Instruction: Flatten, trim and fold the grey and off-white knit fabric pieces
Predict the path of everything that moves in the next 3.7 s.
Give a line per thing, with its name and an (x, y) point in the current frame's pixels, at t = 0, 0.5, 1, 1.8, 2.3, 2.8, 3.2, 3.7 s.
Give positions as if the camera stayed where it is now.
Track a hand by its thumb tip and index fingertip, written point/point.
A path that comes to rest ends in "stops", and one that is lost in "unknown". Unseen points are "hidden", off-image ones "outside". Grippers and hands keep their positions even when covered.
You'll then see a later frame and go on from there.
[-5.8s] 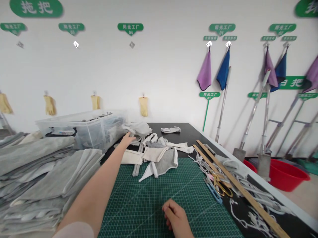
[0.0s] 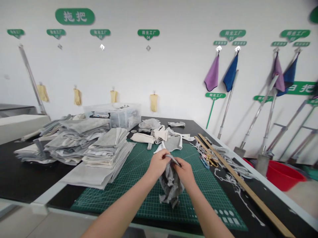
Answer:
heather grey knit fabric piece: (171, 180) (179, 175) (175, 155) (164, 149) (159, 148) (169, 123) (164, 180) (165, 184)
left hand: (169, 158)/(170, 158) (165, 155)/(163, 153) (148, 130)/(148, 131) (131, 120)/(132, 117) (132, 119)/(131, 116) (133, 110)/(134, 107) (131, 178)/(135, 174) (158, 158)/(154, 158)
right hand: (174, 164)/(169, 161) (197, 159)/(190, 157) (203, 145)/(197, 144) (208, 136)/(206, 137) (212, 130)/(212, 132) (207, 120)/(206, 118) (199, 182)/(197, 183) (178, 159)/(181, 159)

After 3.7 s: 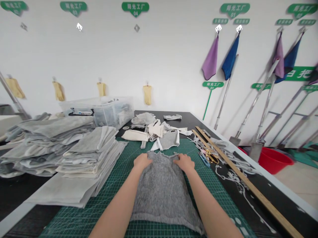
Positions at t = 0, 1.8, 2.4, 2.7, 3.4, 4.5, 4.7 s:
heather grey knit fabric piece: (161, 188) (158, 185) (157, 186) (155, 183) (156, 183) (159, 192) (158, 191)
left hand: (153, 159)/(148, 159) (129, 152)/(127, 151) (129, 149)/(129, 149) (131, 149)/(128, 144) (150, 159)/(150, 153) (151, 161)/(149, 156) (150, 160)/(147, 154)
right hand: (175, 159)/(179, 158) (192, 153)/(193, 153) (191, 154)/(191, 153) (187, 154)/(187, 148) (161, 170)/(159, 161) (173, 162)/(173, 158) (172, 161)/(173, 154)

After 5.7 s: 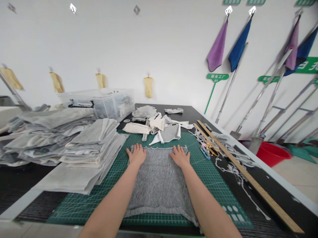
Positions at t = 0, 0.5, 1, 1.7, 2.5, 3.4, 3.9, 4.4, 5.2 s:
left hand: (144, 150)/(141, 145) (148, 157)/(147, 146) (135, 209)/(139, 203) (101, 212)/(115, 209) (132, 169)/(127, 171) (128, 161)/(133, 155) (129, 161)/(126, 161) (136, 148)/(137, 152) (130, 145)/(129, 144)
right hand: (172, 153)/(174, 146) (172, 170)/(170, 160) (191, 224)/(186, 217) (209, 228)/(199, 225) (186, 172)/(190, 176) (186, 164)/(186, 156) (185, 166)/(187, 164) (181, 156)/(186, 145) (186, 149)/(189, 149)

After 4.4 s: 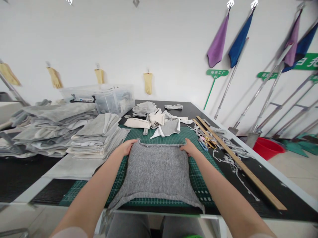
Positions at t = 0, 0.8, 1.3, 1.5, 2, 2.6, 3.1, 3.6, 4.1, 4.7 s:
heather grey knit fabric piece: (158, 172) (158, 168) (157, 169) (157, 169) (158, 169) (163, 173) (166, 177) (165, 164) (163, 163) (161, 166)
left hand: (139, 141)/(139, 144) (132, 138)/(132, 137) (132, 138)/(130, 137) (133, 139)/(130, 135) (141, 161)/(145, 157) (127, 209)/(142, 201) (121, 199)/(127, 199) (134, 146)/(133, 143) (134, 147)/(135, 141) (144, 164)/(147, 152)
right hand: (181, 148)/(186, 138) (185, 141)/(189, 142) (187, 139)/(189, 138) (187, 139)/(188, 136) (185, 200)/(179, 183) (207, 199)/(194, 191) (216, 198)/(210, 191) (198, 153)/(198, 149) (191, 150)/(191, 147) (188, 164)/(183, 162)

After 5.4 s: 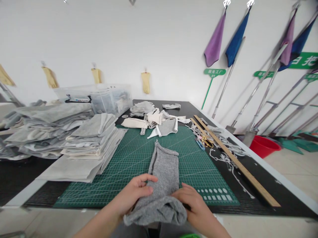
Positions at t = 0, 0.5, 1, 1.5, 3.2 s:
heather grey knit fabric piece: (162, 186) (167, 155) (167, 152) (151, 155) (97, 117)
left hand: (154, 189)/(156, 179) (155, 152)/(152, 143) (167, 161)/(171, 156) (140, 146)/(146, 145) unknown
right hand: (179, 206)/(171, 203) (177, 153)/(180, 146) (182, 152)/(182, 147) (182, 152)/(181, 154) (167, 157)/(165, 159)

